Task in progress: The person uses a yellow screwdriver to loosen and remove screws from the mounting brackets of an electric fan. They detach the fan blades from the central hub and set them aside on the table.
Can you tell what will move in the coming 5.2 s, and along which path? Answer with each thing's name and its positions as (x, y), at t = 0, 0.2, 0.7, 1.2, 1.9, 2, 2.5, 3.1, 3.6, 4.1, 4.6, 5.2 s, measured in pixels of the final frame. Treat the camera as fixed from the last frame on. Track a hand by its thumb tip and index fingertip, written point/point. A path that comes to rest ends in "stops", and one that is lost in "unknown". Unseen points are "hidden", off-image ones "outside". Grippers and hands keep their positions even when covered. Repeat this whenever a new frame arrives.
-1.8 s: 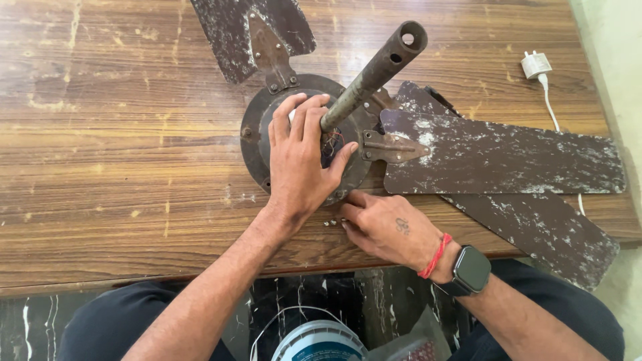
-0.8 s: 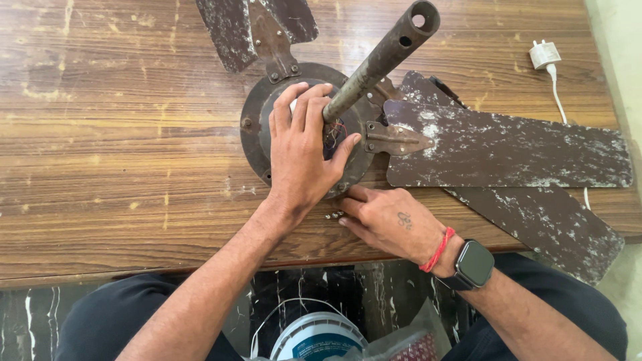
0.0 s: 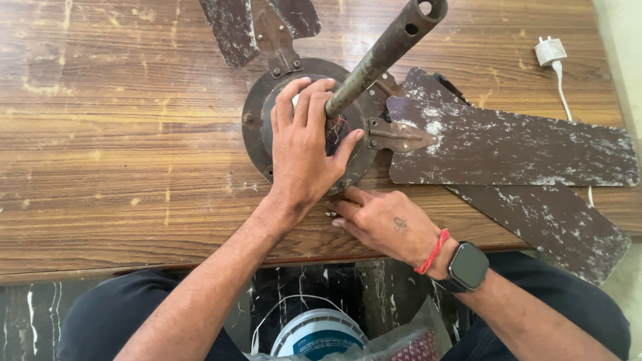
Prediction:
yellow screwdriver: hidden hidden hidden hidden hidden hidden hidden hidden (409, 130) (399, 134) (392, 137) (393, 133)
right hand: (337, 225)/(336, 206) (334, 225)/(333, 209) (337, 223)/(336, 215) (334, 227)/(341, 213) (335, 228)/(341, 214) (337, 227)/(340, 211) (344, 223)/(348, 214) (383, 198)/(368, 195) (417, 121)/(421, 107) (405, 130)/(400, 121) (402, 132)/(395, 128) (397, 132)/(398, 109)

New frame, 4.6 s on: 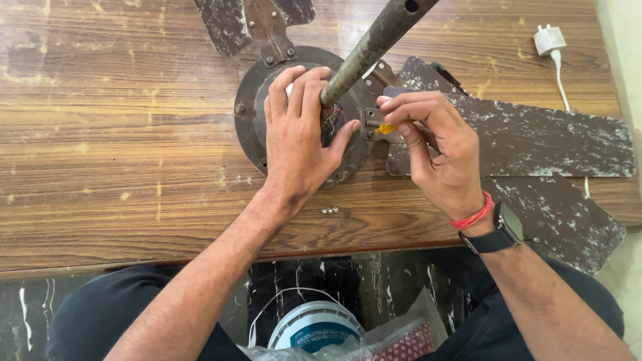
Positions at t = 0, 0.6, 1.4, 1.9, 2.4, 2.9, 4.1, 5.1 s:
right hand: (399, 122)/(391, 117) (393, 122)/(395, 98) (398, 117)/(400, 96) (404, 115)/(408, 99) (401, 116)/(405, 100) (399, 119)/(406, 96) (399, 120)/(406, 100) (408, 111)/(414, 92)

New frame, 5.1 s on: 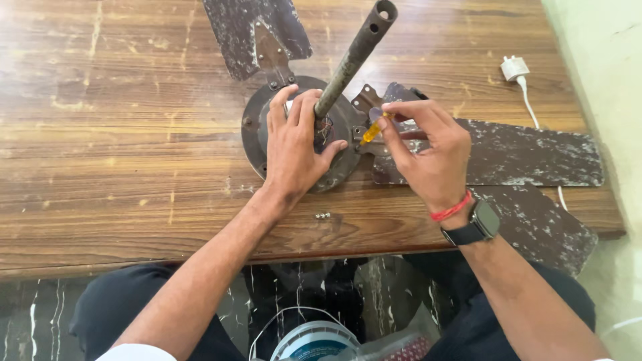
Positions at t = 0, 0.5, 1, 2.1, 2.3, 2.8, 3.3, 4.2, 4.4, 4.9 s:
yellow screwdriver: (372, 131) (385, 135) (395, 138) (391, 143) (389, 144) (378, 132) (372, 124) (377, 129) stops
small metal screw: (357, 146) (369, 155) (375, 159) (376, 163) (373, 159) (365, 147) (356, 136) stops
left hand: (341, 146)/(320, 96) (345, 143)/(322, 88) (346, 141)/(322, 91) (348, 142)/(323, 92) (345, 141)/(319, 90) (339, 141)/(314, 91) (342, 172)/(310, 95) (342, 189)/(316, 96) (342, 186)/(317, 96) (340, 184)/(314, 96)
right hand: (382, 120)/(385, 105) (390, 125)/(397, 107) (400, 140)/(408, 116) (394, 142)/(401, 118) (396, 141)/(398, 121) (383, 124)/(385, 107) (374, 123)/(378, 105) (385, 130)/(387, 111) (386, 129)/(391, 108) (390, 128)/(394, 109)

